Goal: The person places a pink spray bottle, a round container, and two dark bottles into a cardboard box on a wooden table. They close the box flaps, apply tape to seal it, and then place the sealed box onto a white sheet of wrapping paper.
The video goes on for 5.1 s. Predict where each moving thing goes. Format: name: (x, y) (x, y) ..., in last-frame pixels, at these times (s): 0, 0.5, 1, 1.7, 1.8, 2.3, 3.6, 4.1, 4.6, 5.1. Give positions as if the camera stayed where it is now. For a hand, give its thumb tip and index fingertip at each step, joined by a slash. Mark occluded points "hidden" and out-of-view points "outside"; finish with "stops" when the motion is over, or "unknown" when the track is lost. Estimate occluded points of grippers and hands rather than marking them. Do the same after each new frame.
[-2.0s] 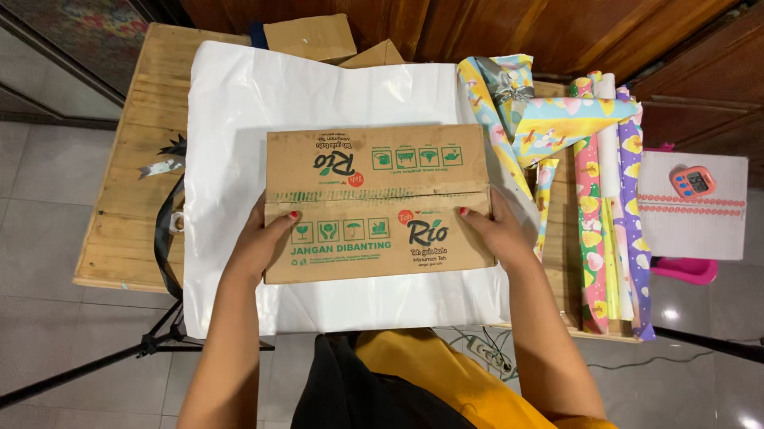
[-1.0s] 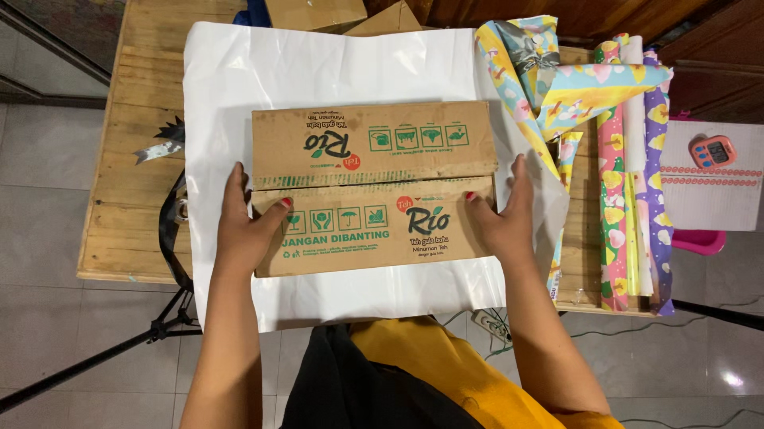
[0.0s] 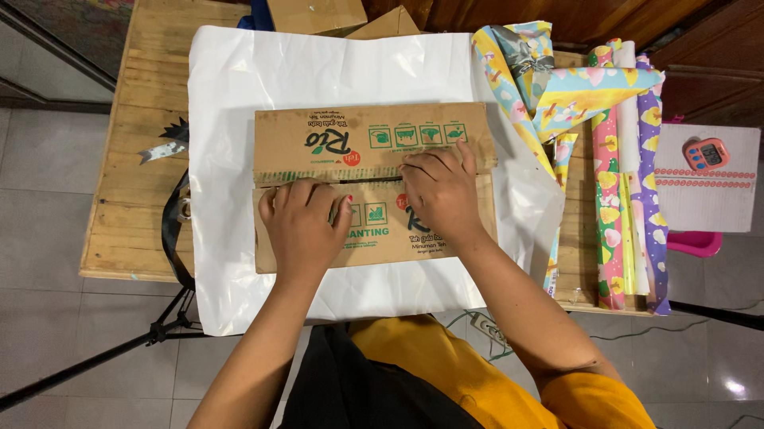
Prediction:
Rio printed cardboard box: (374, 187) (374, 191) (375, 187) (376, 189) (377, 188) (389, 189) stops
wrapping paper sheet, white with pastel patterned side: (364, 179) (364, 179) (364, 179) (364, 179) (364, 179) (364, 179) (381, 193) (368, 198) (368, 194) (357, 182)
left hand: (346, 201)/(335, 195) (336, 203)/(332, 190) (346, 204)/(338, 185) (361, 218)/(354, 198) (357, 217)/(349, 197) (377, 223)/(366, 193) (468, 268)/(452, 211) (474, 266)/(455, 215) (497, 154)/(477, 165) (475, 78)/(469, 38)
right hand: (407, 175)/(404, 173) (407, 181)/(403, 177) (407, 184)/(405, 183) (401, 211)/(398, 189) (409, 212)/(406, 189) (433, 213)/(440, 184) (537, 157)/(534, 166) (499, 201)/(500, 178) (518, 220)/(519, 195) (500, 232)/(500, 198)

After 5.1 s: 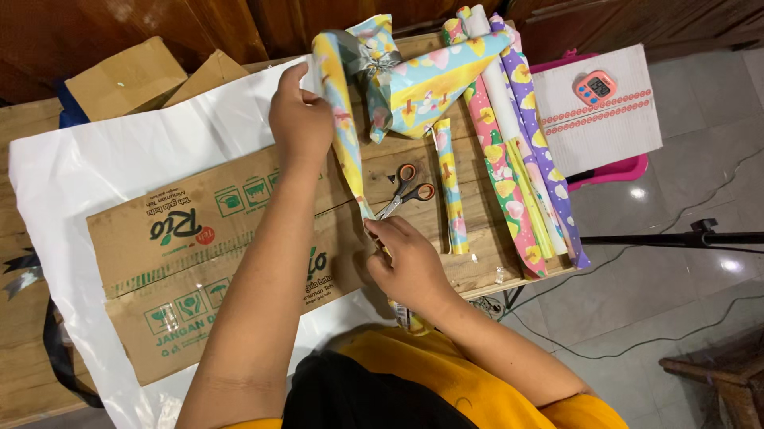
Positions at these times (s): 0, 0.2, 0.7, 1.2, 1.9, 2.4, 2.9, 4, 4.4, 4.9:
wrapping paper sheet, white with pastel patterned side: (212, 253) (216, 250) (211, 250) (210, 254) (213, 249) (216, 240) (210, 250) (216, 241) (223, 236) (214, 252)
left hand: (321, 101)/(298, 63) (335, 106)/(305, 94) (305, 105)/(305, 79) (293, 112)/(294, 96) (298, 115)/(285, 84) (363, 152)/(343, 107) (283, 46)/(261, 49) (350, 182)/(342, 132) (344, 205)/(333, 165) (342, 237)/(332, 203)
right hand: (381, 255)/(371, 220) (380, 257)/(371, 222) (352, 279)/(355, 233) (390, 298)/(392, 247) (330, 314)/(344, 241) (327, 316)/(344, 241) (332, 317)/(339, 249) (343, 316)/(348, 259) (342, 320)/(360, 256) (370, 261)/(356, 231)

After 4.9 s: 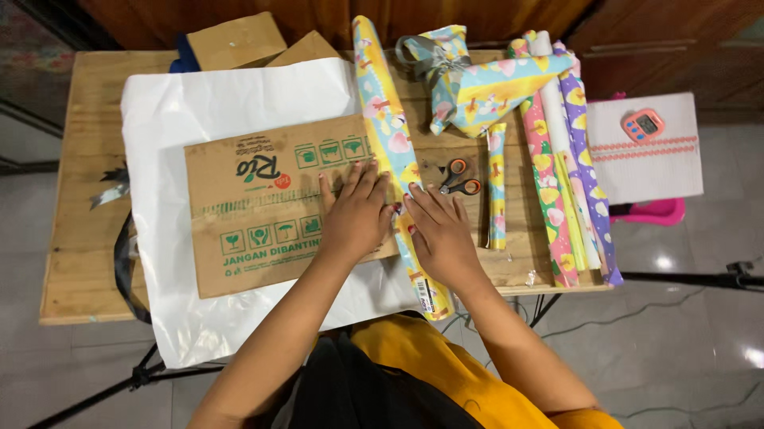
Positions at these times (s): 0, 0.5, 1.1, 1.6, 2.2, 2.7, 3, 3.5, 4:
wrapping paper sheet, white with pastel patterned side: (275, 203) (290, 201) (290, 204) (298, 202) (294, 207) (288, 206) (280, 209) (285, 207) (289, 214)
left hand: (389, 210)/(386, 177) (160, 256)/(133, 256) (192, 256)/(193, 235) (196, 232)/(204, 217) (185, 140)/(202, 130) (175, 130)/(181, 133) (182, 153)/(169, 131) (331, 217)/(324, 178) (410, 246)/(394, 200)
right hand: (413, 234)/(405, 204) (394, 217)/(401, 199) (393, 216)/(402, 200) (394, 217)/(403, 202) (395, 218)/(395, 187) (391, 218)/(397, 185) (389, 219)/(395, 184) (397, 219)/(397, 194) (419, 226)/(409, 195)

